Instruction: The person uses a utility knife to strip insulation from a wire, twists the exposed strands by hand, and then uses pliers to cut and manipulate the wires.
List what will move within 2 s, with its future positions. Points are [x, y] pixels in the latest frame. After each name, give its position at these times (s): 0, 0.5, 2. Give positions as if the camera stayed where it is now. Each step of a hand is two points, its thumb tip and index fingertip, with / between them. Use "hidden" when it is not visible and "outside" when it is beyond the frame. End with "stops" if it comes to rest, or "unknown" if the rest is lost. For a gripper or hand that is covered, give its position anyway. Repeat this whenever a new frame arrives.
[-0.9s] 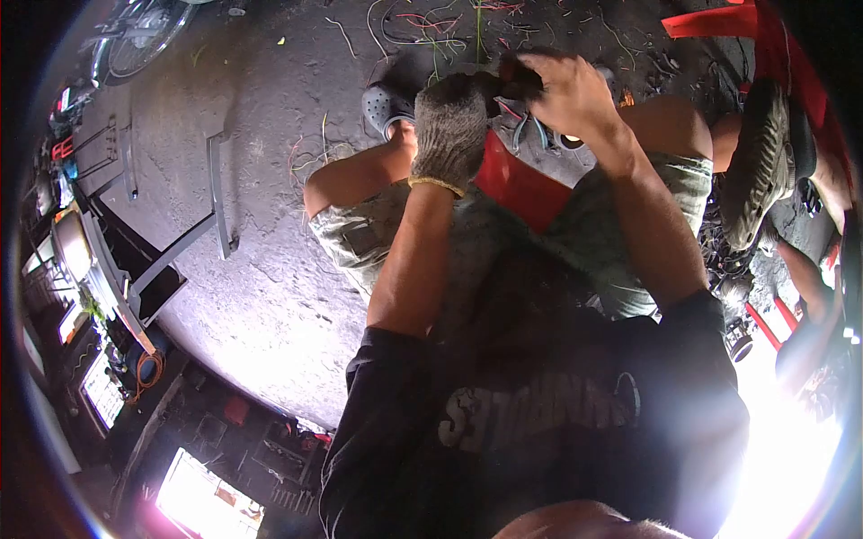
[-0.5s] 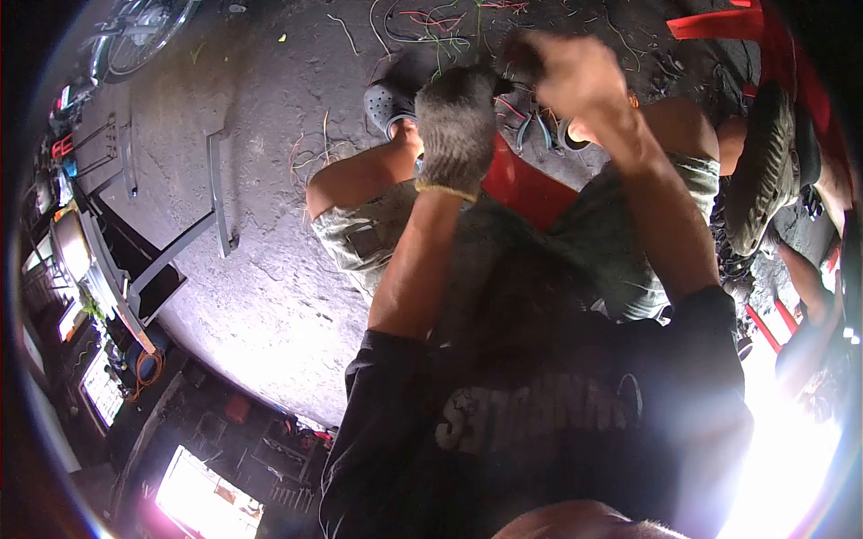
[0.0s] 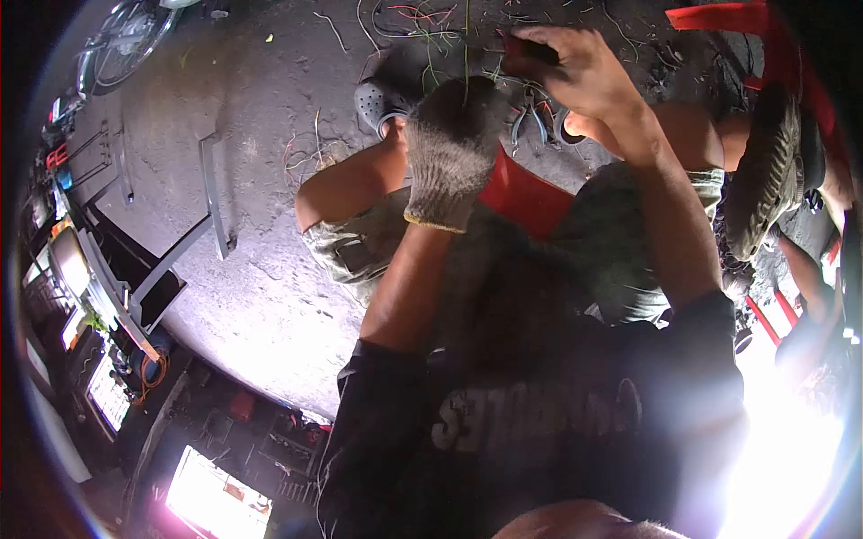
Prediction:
dark utility knife: [530, 58] [511, 73] [515, 65]
left hand: [492, 103]/[487, 102] [478, 104]/[469, 92] [481, 95]/[472, 90]
right hand: [521, 64]/[513, 41] [518, 84]/[498, 58] [514, 57]/[512, 41]

